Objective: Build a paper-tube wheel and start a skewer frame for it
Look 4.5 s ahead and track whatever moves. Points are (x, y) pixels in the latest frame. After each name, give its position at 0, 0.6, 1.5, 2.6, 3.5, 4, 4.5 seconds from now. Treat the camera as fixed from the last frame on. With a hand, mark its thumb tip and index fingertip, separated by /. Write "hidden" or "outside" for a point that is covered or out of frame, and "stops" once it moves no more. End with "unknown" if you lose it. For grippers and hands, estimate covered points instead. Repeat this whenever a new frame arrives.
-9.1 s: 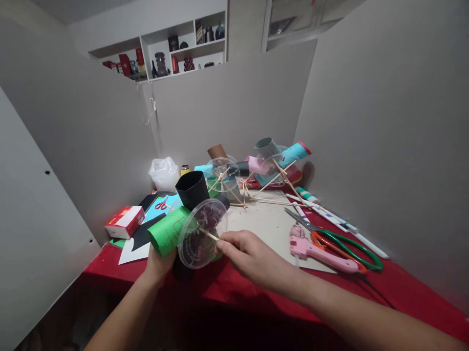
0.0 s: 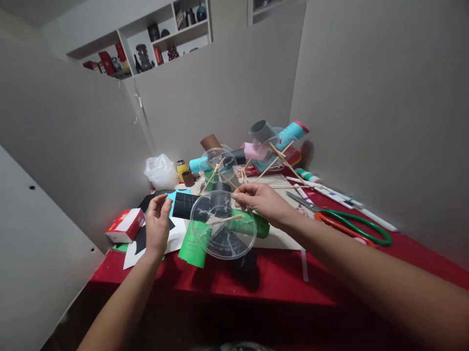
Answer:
green and black paper-tube wheel with clear plastic lid: (221, 225) (215, 224) (220, 229) (215, 203) (208, 196) (192, 188) (191, 189)
wooden skewer axle: (229, 219) (225, 227) (230, 231) (224, 199) (214, 194) (215, 196) (208, 203)
left hand: (171, 200)/(169, 196) (187, 203)/(177, 187) (194, 211)/(191, 191) unknown
right hand: (227, 194)/(236, 201) (224, 194)/(229, 199) (223, 197)/(228, 203) (229, 173)/(235, 179) (223, 177)/(229, 183) (229, 198)/(230, 208) (215, 214)/(221, 222)

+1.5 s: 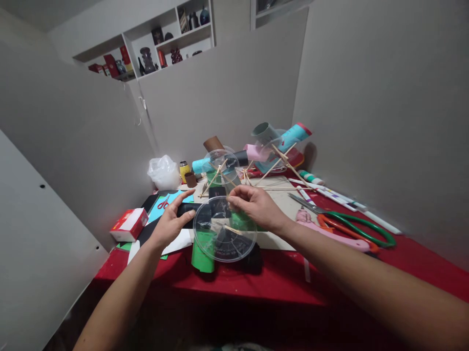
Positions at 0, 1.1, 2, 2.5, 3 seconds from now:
green and black paper-tube wheel with clear plastic lid: (222, 228) (217, 202) (210, 197) (195, 188) (194, 189)
wooden skewer axle: (232, 230) (227, 198) (216, 194) (218, 196) (210, 203)
right hand: (226, 197)/(231, 203) (232, 174)/(237, 180) (225, 178)/(231, 183) (231, 197)/(232, 207) (218, 213)/(224, 222)

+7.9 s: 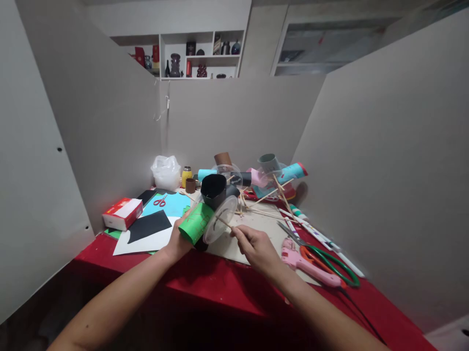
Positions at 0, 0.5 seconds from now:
right hand: (233, 228)/(232, 241) (234, 220)/(233, 227)

